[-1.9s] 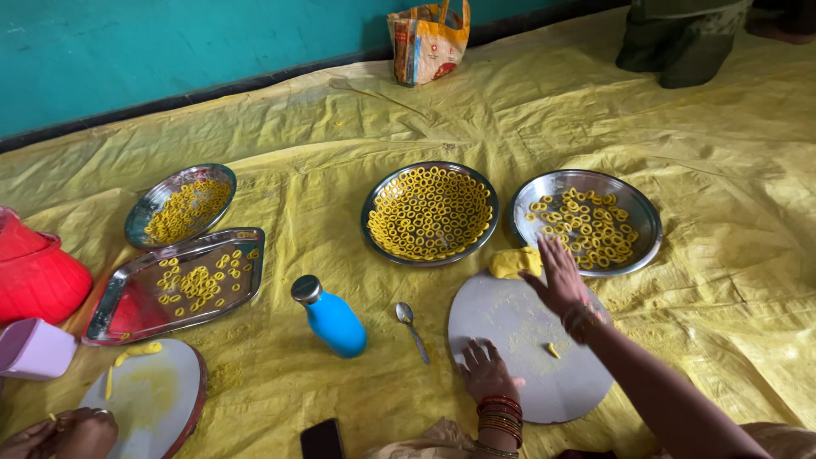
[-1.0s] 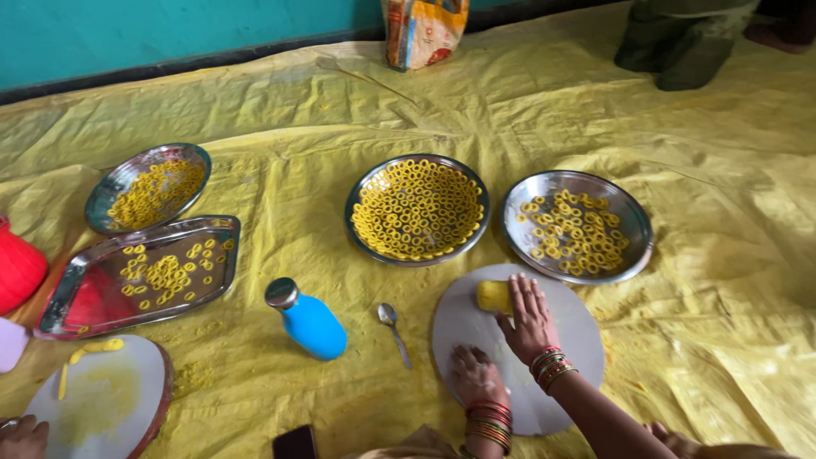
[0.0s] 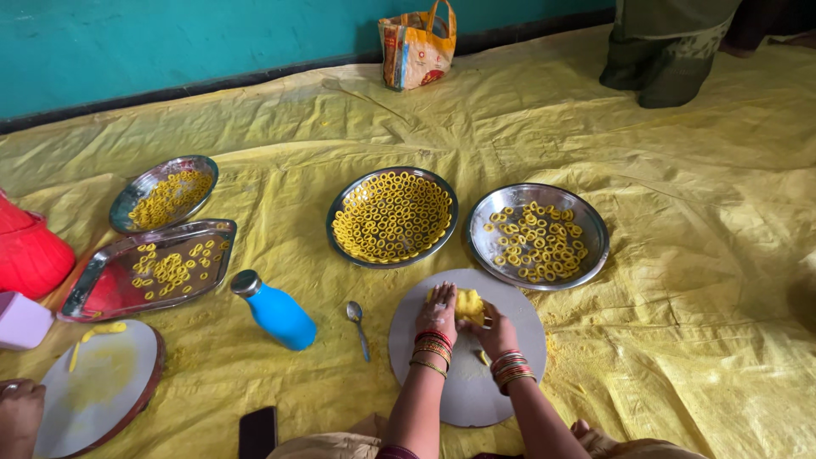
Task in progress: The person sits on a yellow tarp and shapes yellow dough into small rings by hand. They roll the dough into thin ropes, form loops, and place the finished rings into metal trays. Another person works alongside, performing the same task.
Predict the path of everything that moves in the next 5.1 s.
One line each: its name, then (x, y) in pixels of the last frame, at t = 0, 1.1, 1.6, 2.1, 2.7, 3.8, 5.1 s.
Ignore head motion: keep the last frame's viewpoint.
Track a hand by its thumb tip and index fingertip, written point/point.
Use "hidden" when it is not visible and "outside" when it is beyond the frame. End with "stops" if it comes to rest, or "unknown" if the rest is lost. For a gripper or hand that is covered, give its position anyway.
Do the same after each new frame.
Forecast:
large yellow dough lump: (468, 306) (498, 282) (498, 284) (495, 293) stops
yellow dough rope: hidden (582, 262) (554, 279) (544, 286) (557, 304) hidden hidden
left hand: (452, 322)/(450, 277) (519, 265)/(515, 219) (521, 276)/(510, 231) (515, 282)/(511, 235) (514, 297)/(508, 236) (502, 282)/(508, 221) (476, 438)/(460, 391)
right hand: (458, 313)/(475, 281) (560, 254)/(584, 234) (561, 266)/(539, 260) (524, 263)/(537, 252) (569, 271)/(578, 251) (512, 290)/(539, 268) (506, 352)/(497, 316)

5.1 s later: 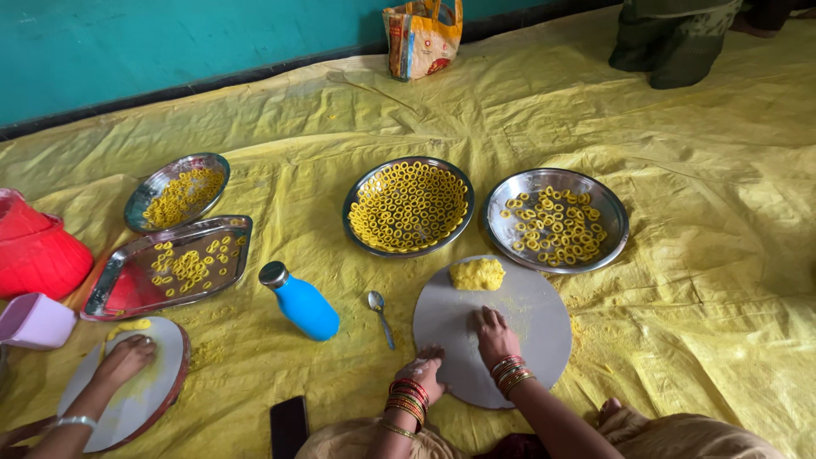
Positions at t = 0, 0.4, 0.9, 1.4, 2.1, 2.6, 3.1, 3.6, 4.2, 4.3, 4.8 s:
large yellow dough lump: (477, 274) (477, 274) (477, 274) (477, 274) (477, 274) (477, 274) (477, 274) (477, 274) (477, 274) (477, 274) (448, 264)
yellow dough rope: hidden (495, 319) (450, 323) (405, 327) hidden hidden hidden (489, 325) (480, 323) (474, 337) (442, 344)
left hand: (454, 391)/(440, 355) (435, 384)/(421, 340) (405, 380)/(395, 337) (391, 379)/(382, 350) (393, 372)/(399, 351) (400, 366)/(403, 353) (410, 363)/(407, 341) (421, 361)/(414, 341) (425, 356)/(412, 346) (424, 358)/(410, 345) (416, 362)/(402, 346)
right hand: (474, 318)/(466, 289) (485, 316)/(480, 309) (412, 279)/(458, 253) (375, 325)/(417, 296) (391, 314)/(431, 285) (417, 282)/(460, 259) (429, 336)/(440, 311) (434, 282)/(473, 256) (425, 282)/(465, 258) (411, 314)/(449, 284) (422, 288)/(382, 259)

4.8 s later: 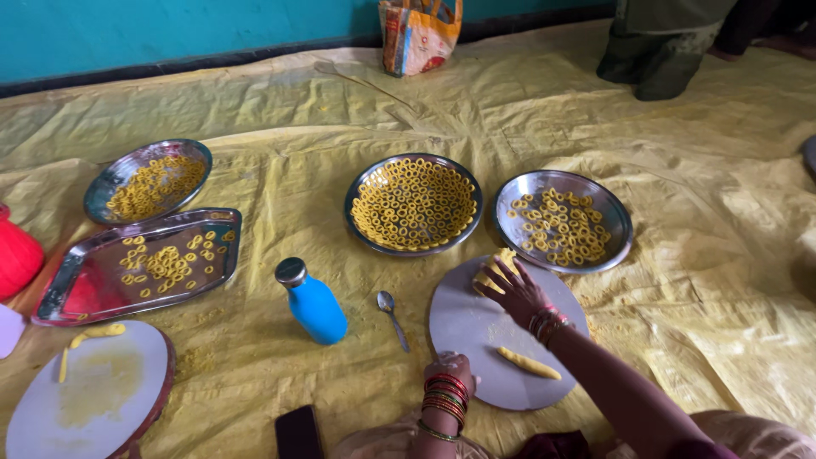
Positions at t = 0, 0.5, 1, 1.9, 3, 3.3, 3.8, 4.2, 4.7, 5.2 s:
yellow dough rope: (528, 363) (528, 363) (529, 363) (530, 363) (514, 364) (535, 313) (522, 352) (505, 356) (507, 313) (499, 315)
left hand: (483, 372)/(462, 355) (478, 365)/(459, 359) (475, 366)/(460, 359) (475, 353)/(470, 347) (443, 293)/(433, 275) (446, 291)/(436, 276) (460, 300)/(449, 282) (463, 303)/(454, 288) (459, 292)/(451, 277) (461, 290)/(454, 276)
right hand: (494, 296)/(455, 268) (437, 274)/(440, 226) (483, 328)/(531, 297) (481, 359)/(518, 318) (468, 371)/(495, 326) (520, 271)/(563, 240) (482, 345)/(521, 309) (509, 361)/(490, 343) (481, 323)/(523, 287) (470, 350)/(511, 305)

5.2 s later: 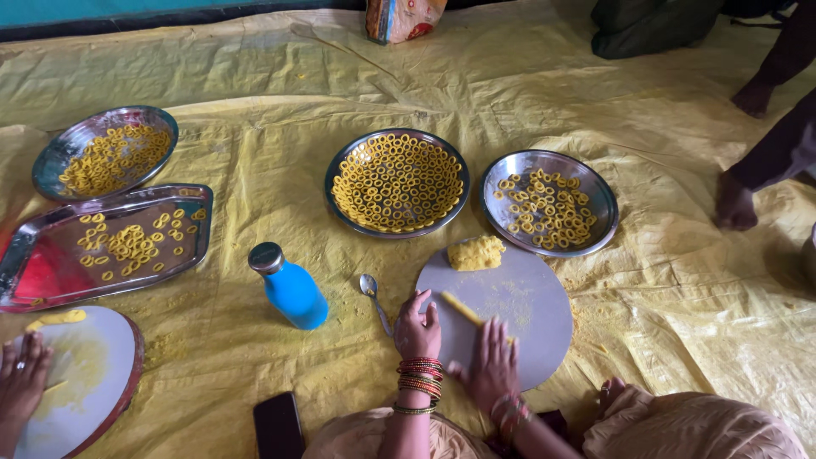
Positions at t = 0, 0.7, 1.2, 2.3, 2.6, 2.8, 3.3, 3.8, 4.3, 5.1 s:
yellow dough rope: (474, 317) (481, 301) (488, 325) (767, 322) (578, 329) (579, 337) (600, 322) (550, 331) (528, 327) (520, 344)
left hand: (435, 295)/(428, 279) (435, 302)/(428, 287) (472, 312)/(464, 287) (522, 354)/(515, 331) (513, 353)/(506, 331) (507, 355)/(500, 334) (510, 351)/(498, 327) (535, 346)/(522, 334) (491, 330)/(490, 319) (459, 320)/(461, 305)
right hand: (444, 356)/(488, 309) (479, 277)/(530, 252) (481, 322)/(499, 290) (763, 318)/(756, 295) (589, 346)/(579, 330) (585, 354)/(588, 331) (609, 314)/(590, 321) (582, 316)/(559, 328) (499, 336)/(537, 286) (494, 373)/(519, 323)

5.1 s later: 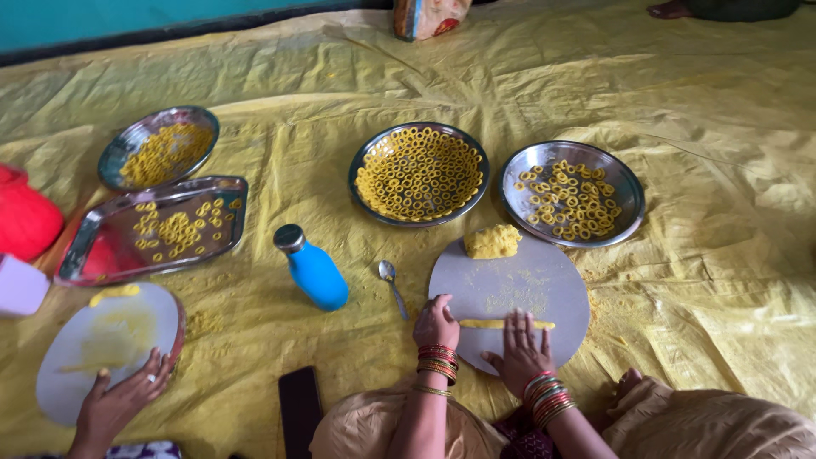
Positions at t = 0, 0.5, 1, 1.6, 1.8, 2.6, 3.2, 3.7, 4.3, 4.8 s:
yellow dough rope: (504, 324) (512, 295) (513, 325) (508, 310) (507, 316) (512, 346) (528, 333) (525, 337) (482, 348) (528, 352)
short yellow dough rope: hidden hidden hidden hidden hidden hidden hidden hidden (531, 317) (553, 270)
left hand: (445, 299)/(447, 285) (437, 292)/(439, 275) (443, 295)/(444, 277) (445, 299)/(447, 284) (445, 302)/(447, 286) (481, 315)/(478, 302) (527, 336)/(522, 306) (529, 334)/(533, 314) (467, 321)/(462, 306) (519, 315)/(516, 300)
right hand: (476, 350)/(504, 304) (433, 307)/(452, 259) (448, 370)/(460, 317) (457, 312)/(494, 266) (455, 329)/(494, 279) (505, 408)/(517, 343) (528, 338)/(527, 323) (524, 344)/(522, 329) (553, 321)/(547, 318) (527, 358)/(516, 317)

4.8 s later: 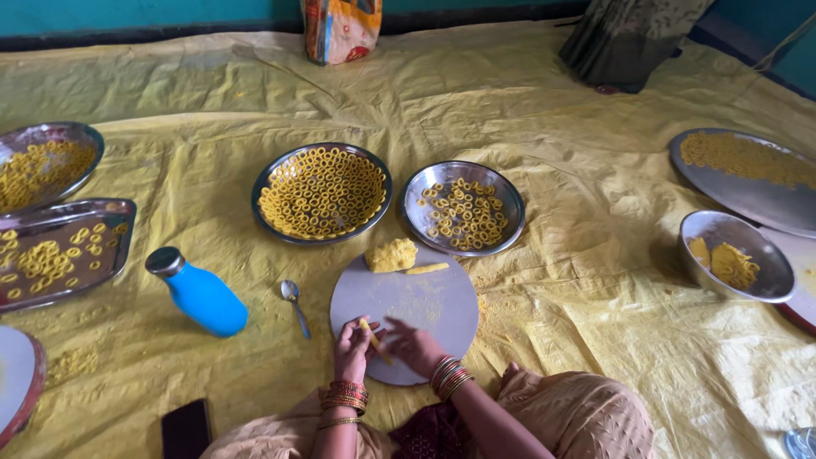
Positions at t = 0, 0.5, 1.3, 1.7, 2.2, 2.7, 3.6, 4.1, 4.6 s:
yellow dough rope: (374, 339) (389, 331) (400, 324) (404, 316) (403, 338) (402, 325) (405, 323) (387, 347) (381, 306)
left hand: (363, 304)/(365, 292) (382, 310)/(378, 298) (372, 325)/(372, 300) (380, 329)/(368, 299) (369, 335)/(351, 305) (373, 335)/(351, 306) (401, 377)/(375, 326) (351, 326)/(313, 305) (302, 303)/(291, 291)
right hand: (386, 347)/(377, 310) (416, 315)/(419, 304) (419, 329)/(421, 307) (381, 360)/(393, 308) (383, 376)/(393, 347) (384, 356)/(399, 317) (403, 342)/(425, 307) (377, 359)/(389, 320) (331, 297)/(361, 257)

